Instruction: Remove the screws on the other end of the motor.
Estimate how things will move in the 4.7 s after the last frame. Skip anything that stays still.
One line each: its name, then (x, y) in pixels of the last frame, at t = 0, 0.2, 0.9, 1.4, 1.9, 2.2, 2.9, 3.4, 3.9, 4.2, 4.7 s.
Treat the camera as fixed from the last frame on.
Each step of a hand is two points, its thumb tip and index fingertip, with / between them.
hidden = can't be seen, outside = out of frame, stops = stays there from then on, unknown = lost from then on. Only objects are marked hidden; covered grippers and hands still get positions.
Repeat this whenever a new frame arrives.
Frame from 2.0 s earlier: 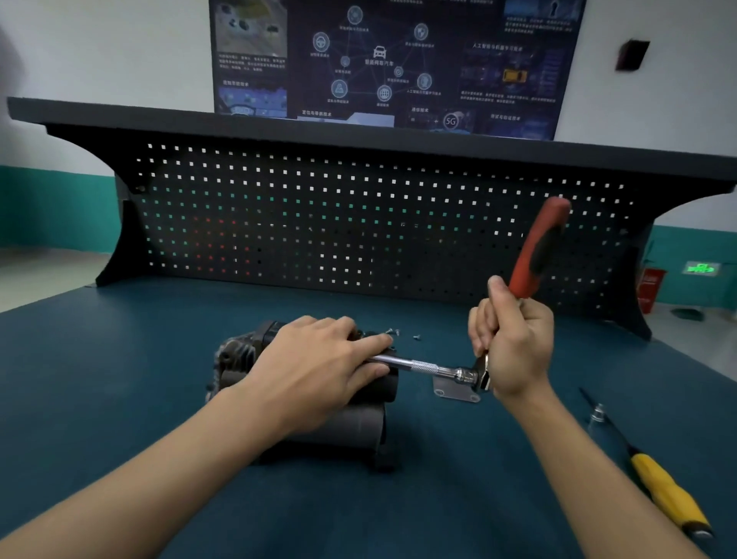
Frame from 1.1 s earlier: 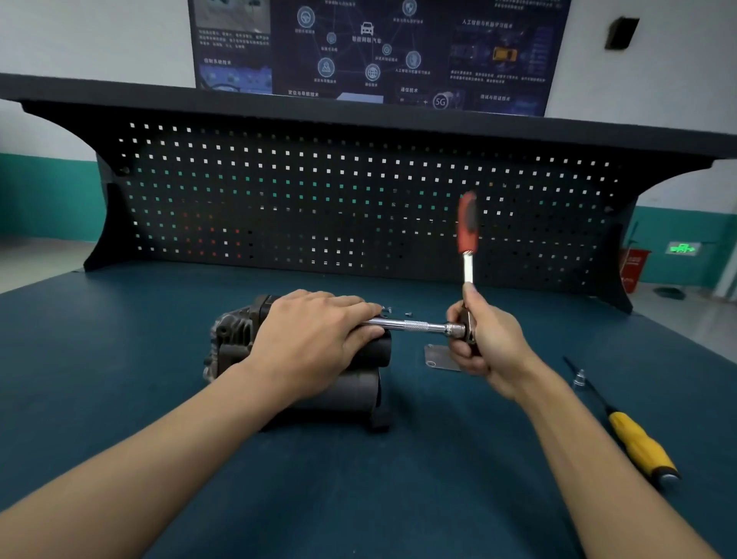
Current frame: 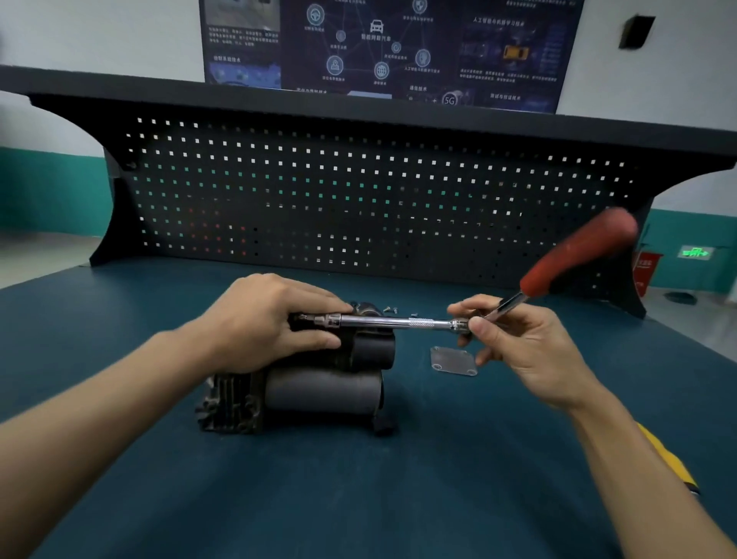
red-handled ratchet wrench with extension bar: (488, 316) (490, 307) (477, 330) (484, 326) (470, 316) (475, 311) (479, 309) (488, 320) (460, 335) (481, 318) (488, 332)
left hand: (344, 340)/(356, 308) (346, 331)/(345, 309) (339, 336)/(343, 312) (343, 328)/(346, 305) (342, 329)/(343, 305) (340, 331)/(342, 306) (426, 316)/(436, 338) (426, 314)/(450, 338) (428, 320)/(445, 341) (427, 316)/(444, 338) (430, 313)/(450, 344)
right hand: (472, 324)/(458, 311) (474, 307)/(455, 300) (474, 347)/(453, 320) (467, 328)/(451, 306) (471, 296)/(448, 322) (473, 308)/(453, 312) (468, 310)/(454, 309) (475, 336)/(462, 310) (459, 309)/(462, 344) (472, 323)/(459, 310) (462, 340)/(459, 324)

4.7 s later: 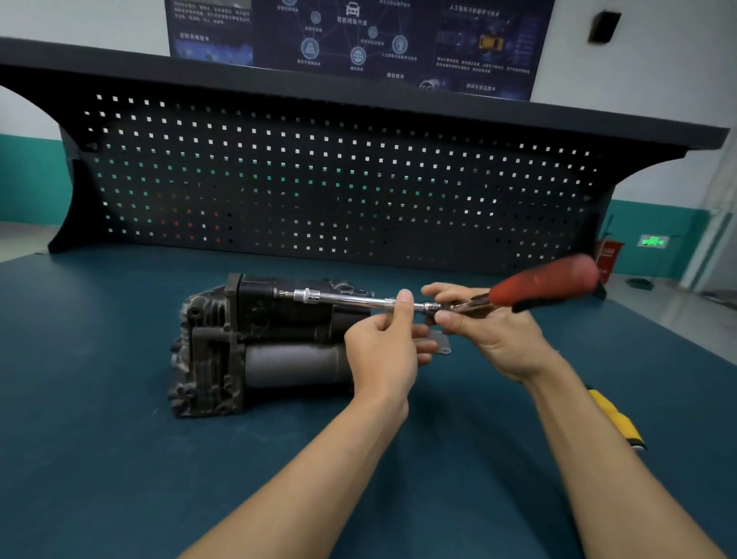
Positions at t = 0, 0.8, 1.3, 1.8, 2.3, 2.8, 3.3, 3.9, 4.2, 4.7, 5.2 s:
red-handled ratchet wrench with extension bar: (461, 307) (446, 295) (469, 297) (448, 288) (459, 289) (466, 310) (459, 282) (450, 290) (455, 289) (466, 296) (457, 310)
left hand: (406, 290)/(425, 320) (403, 292)/(430, 311) (410, 282)/(429, 295) (412, 285)/(430, 297) (410, 282)/(431, 298) (406, 284)/(426, 294) (410, 282)/(437, 296) (410, 283)/(429, 299) (410, 287)/(437, 299) (408, 282)/(426, 291) (409, 282)/(428, 291)
right hand: (436, 315)/(433, 300) (436, 290)/(424, 290) (445, 309)/(432, 286) (447, 268)/(426, 293) (448, 304)/(440, 281) (435, 322)/(435, 290) (455, 277)/(433, 284) (455, 275)/(424, 291) (447, 293)/(431, 279) (444, 303)/(441, 284) (441, 325)/(440, 307)

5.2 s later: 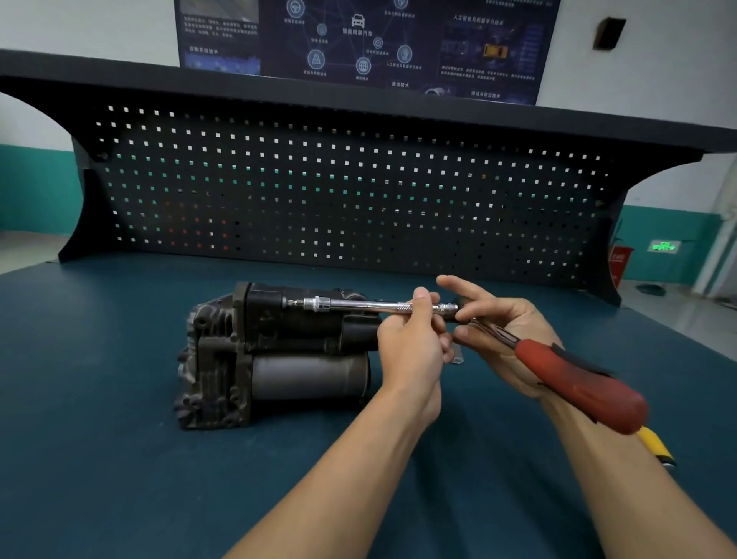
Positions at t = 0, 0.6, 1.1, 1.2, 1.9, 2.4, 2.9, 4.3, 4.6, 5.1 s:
red-handled ratchet wrench with extension bar: (472, 319) (470, 304) (464, 304) (465, 303) (465, 306) (464, 304) (463, 305) (475, 296) (459, 305) (471, 295)
left hand: (421, 291)/(441, 300) (426, 305)/(446, 316) (426, 299)/(446, 308) (426, 298)/(446, 309) (429, 296)/(449, 315) (428, 296)/(452, 314) (428, 298)/(450, 310) stops
right hand: (455, 336)/(455, 316) (458, 285)/(441, 302) (465, 279)/(444, 294) (465, 280)/(443, 294) (467, 281)/(442, 302) (464, 281)/(442, 300) (464, 283)/(441, 305) (464, 290)/(447, 281) (466, 281)/(449, 313) (469, 309)/(456, 285)

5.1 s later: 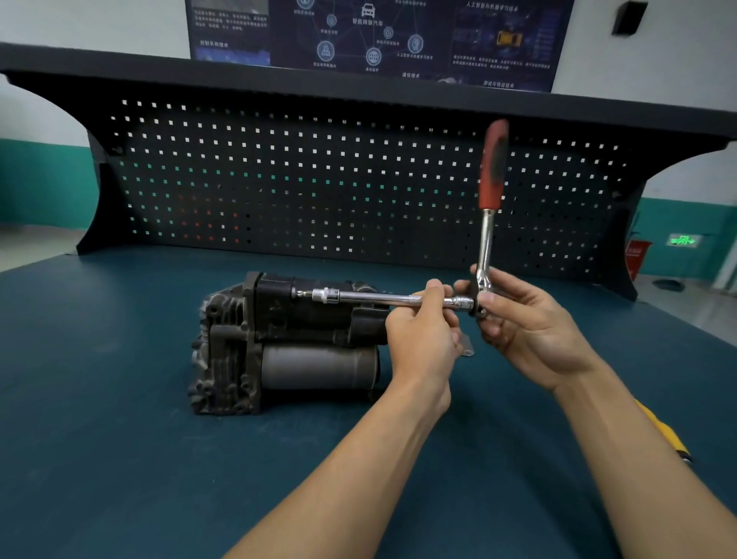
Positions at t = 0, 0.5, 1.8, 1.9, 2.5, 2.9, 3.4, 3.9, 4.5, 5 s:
red-handled ratchet wrench with extension bar: (483, 286) (485, 311) (469, 302) (471, 291) (490, 307) (492, 292) (483, 282) (467, 302) (483, 292) (480, 313)
left hand: (435, 285)/(458, 298) (428, 277)/(450, 291) (428, 285)/(448, 294) (429, 285)/(450, 296) (421, 274)/(442, 285) (421, 277)/(440, 289) (420, 281)/(440, 294) (419, 282)/(438, 294) (423, 285)/(442, 300) (431, 282)/(452, 301)
right hand: (480, 299)/(468, 275) (465, 335)/(472, 306) (468, 288)/(455, 303) (473, 294)/(456, 293) (465, 324)/(464, 284) (473, 299)/(466, 279) (477, 266)/(459, 295) (467, 278)/(453, 314) (478, 313)/(463, 286) (461, 330)/(455, 314)

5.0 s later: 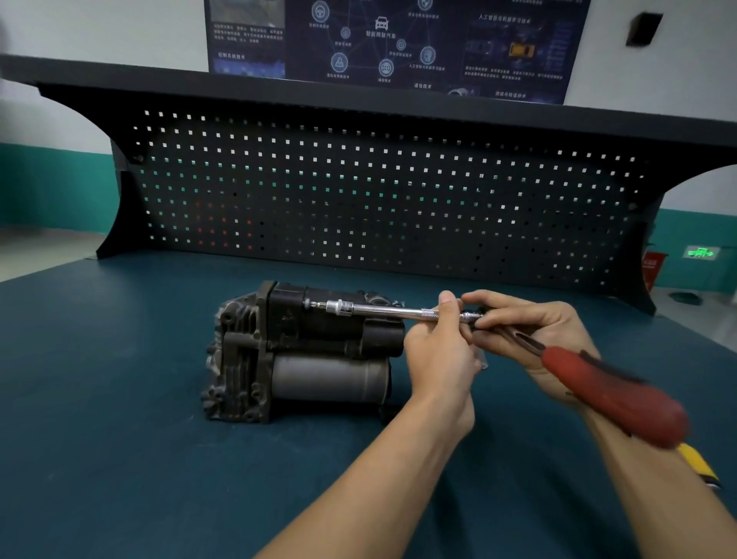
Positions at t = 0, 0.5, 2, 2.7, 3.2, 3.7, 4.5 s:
red-handled ratchet wrench with extension bar: (497, 327) (506, 317) (508, 319) (486, 309) (499, 323) (506, 303) (496, 300)
left hand: (448, 294)/(468, 314) (447, 298)/(473, 313) (439, 296)/(460, 308) (440, 300)/(463, 314) (434, 293)/(454, 302) (437, 296)/(455, 310) (439, 297)/(458, 315)
right hand: (478, 344)/(472, 328) (483, 318)/(468, 304) (481, 322)/(466, 291) (486, 294)/(472, 322) (482, 337)/(467, 295) (484, 306)/(467, 303) (485, 307)/(469, 301)

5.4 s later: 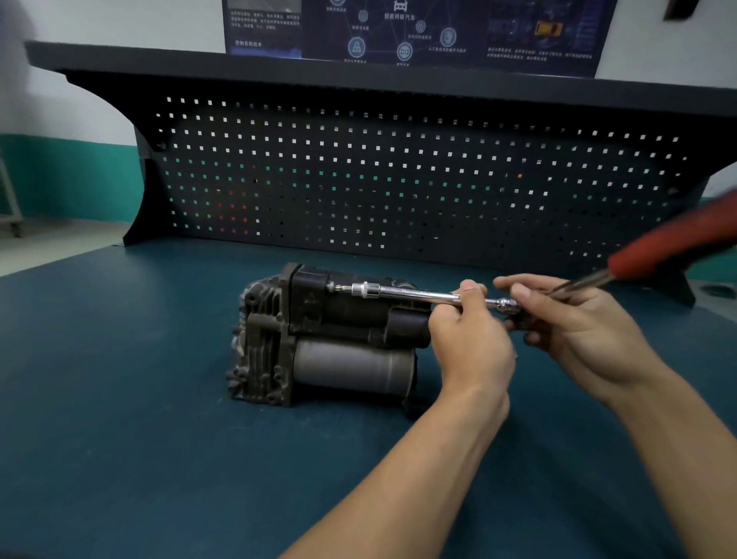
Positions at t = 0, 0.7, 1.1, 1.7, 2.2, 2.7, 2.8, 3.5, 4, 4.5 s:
red-handled ratchet wrench with extension bar: (541, 297) (515, 308) (544, 289) (544, 311) (528, 296) (526, 296) (537, 289) (540, 317) (527, 296) (525, 297)
right hand: (518, 293)/(497, 286) (508, 288)/(492, 311) (518, 319)/(512, 278) (509, 325)/(497, 281) (514, 269)/(496, 307) (528, 299)/(501, 298) (532, 308)/(511, 284) (519, 341)/(510, 300) (531, 265)/(497, 313) (523, 297)/(501, 299)

